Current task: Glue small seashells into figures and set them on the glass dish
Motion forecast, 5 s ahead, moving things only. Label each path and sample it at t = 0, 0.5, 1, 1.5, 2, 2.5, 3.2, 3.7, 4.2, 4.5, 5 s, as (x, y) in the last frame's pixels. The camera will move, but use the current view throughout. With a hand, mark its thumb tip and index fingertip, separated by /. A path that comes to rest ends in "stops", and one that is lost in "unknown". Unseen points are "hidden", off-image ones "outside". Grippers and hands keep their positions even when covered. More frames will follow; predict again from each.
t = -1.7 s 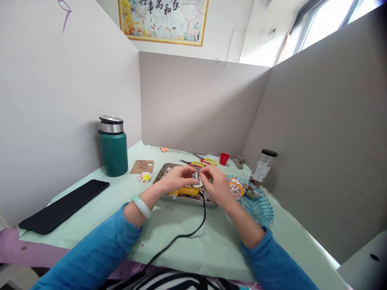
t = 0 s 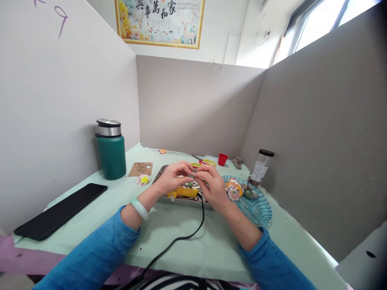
green and white seashell figure: (193, 175) (193, 173) (193, 172) (195, 173) (195, 173) (230, 176) (248, 196) (247, 192) (246, 193) stops
left hand: (194, 181)/(192, 177) (195, 178)/(192, 170) (195, 177)/(191, 172) stops
right hand: (198, 178)/(193, 177) (199, 179)/(196, 174) (195, 181)/(196, 170) (196, 180)/(198, 170) (194, 181)/(196, 173) (232, 177)/(232, 173) (250, 194)/(250, 199) (249, 196)/(248, 195) (247, 196)/(246, 193) stops

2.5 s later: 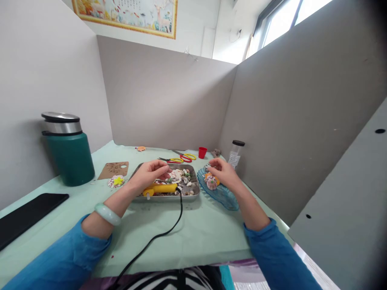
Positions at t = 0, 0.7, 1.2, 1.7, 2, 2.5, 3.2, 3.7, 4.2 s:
green and white seashell figure: (207, 168) (225, 184) (223, 181) (222, 182) stops
right hand: (209, 169)/(209, 165) (226, 182)/(226, 187) (225, 184)/(224, 184) stops

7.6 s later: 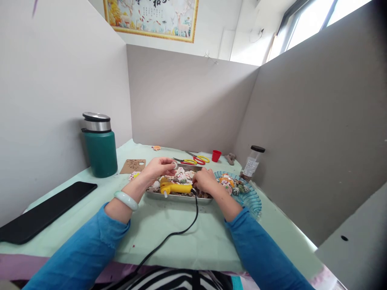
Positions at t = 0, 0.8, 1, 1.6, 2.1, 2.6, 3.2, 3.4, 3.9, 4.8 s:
left hand: (180, 166)/(176, 164) (179, 168)/(178, 166) (178, 169)/(177, 166) (181, 173)/(184, 162) (182, 169)/(182, 165) (183, 167)/(179, 167) (173, 169)/(173, 169) (169, 167)/(170, 167) (170, 167)/(172, 168) (179, 170)/(180, 169)
right hand: (196, 185)/(195, 185) (189, 171)/(189, 170) (189, 169)/(189, 169) (186, 172)/(187, 171) (184, 171)/(186, 172) (185, 167)/(184, 162) (201, 184)/(199, 185) (198, 187)/(196, 187) (198, 186)/(195, 184) (188, 173)/(187, 175)

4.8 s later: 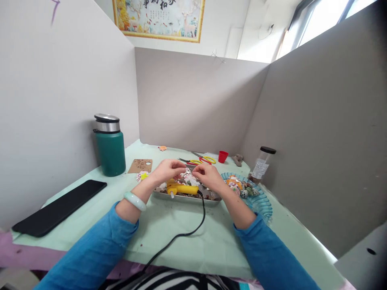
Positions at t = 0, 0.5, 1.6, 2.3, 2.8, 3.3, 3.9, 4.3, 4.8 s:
yellow hot glue gun: (181, 189) (181, 189) (181, 189) (181, 189) (179, 188) (196, 161) (208, 155) (204, 159) (212, 154)
small white seashell: (184, 168) (185, 168) (186, 165) (188, 166) (181, 162) (173, 153) (184, 163) (187, 170) (191, 166)
left hand: (186, 170)/(187, 169) (187, 169)/(187, 168) (184, 168)/(185, 162) (188, 170)/(187, 166) (182, 161)/(180, 159) (172, 153)/(171, 152) (183, 165)/(185, 160) (189, 172)/(196, 164) (190, 169)/(190, 168)
right hand: (195, 174)/(194, 176) (192, 170)/(191, 171) (192, 169)/(192, 170) (192, 167)/(194, 168) (187, 193)/(189, 187) (204, 165)/(198, 164) (197, 164)/(198, 160) (192, 171)/(192, 164) (199, 163)/(201, 158)

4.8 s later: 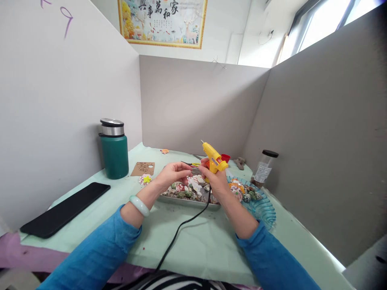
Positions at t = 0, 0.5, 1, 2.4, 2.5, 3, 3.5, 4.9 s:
yellow hot glue gun: (214, 158) (209, 160) (198, 168) (200, 169) (200, 168) (199, 169) (199, 170) (197, 173)
small white seashell: (193, 169) (191, 169) (177, 164) (178, 162) stops
left hand: (192, 173)/(192, 171) (190, 167)/(189, 173) (180, 161)/(177, 165) (181, 160)/(179, 164) (181, 160)/(179, 164) (179, 159)/(177, 161) stops
right hand: (201, 166)/(203, 161) (198, 168)/(199, 163) (192, 177)/(191, 176) (194, 178)/(193, 177) (194, 177)/(194, 177) (194, 178)/(193, 177) (195, 178)/(193, 177) (198, 180)/(196, 179)

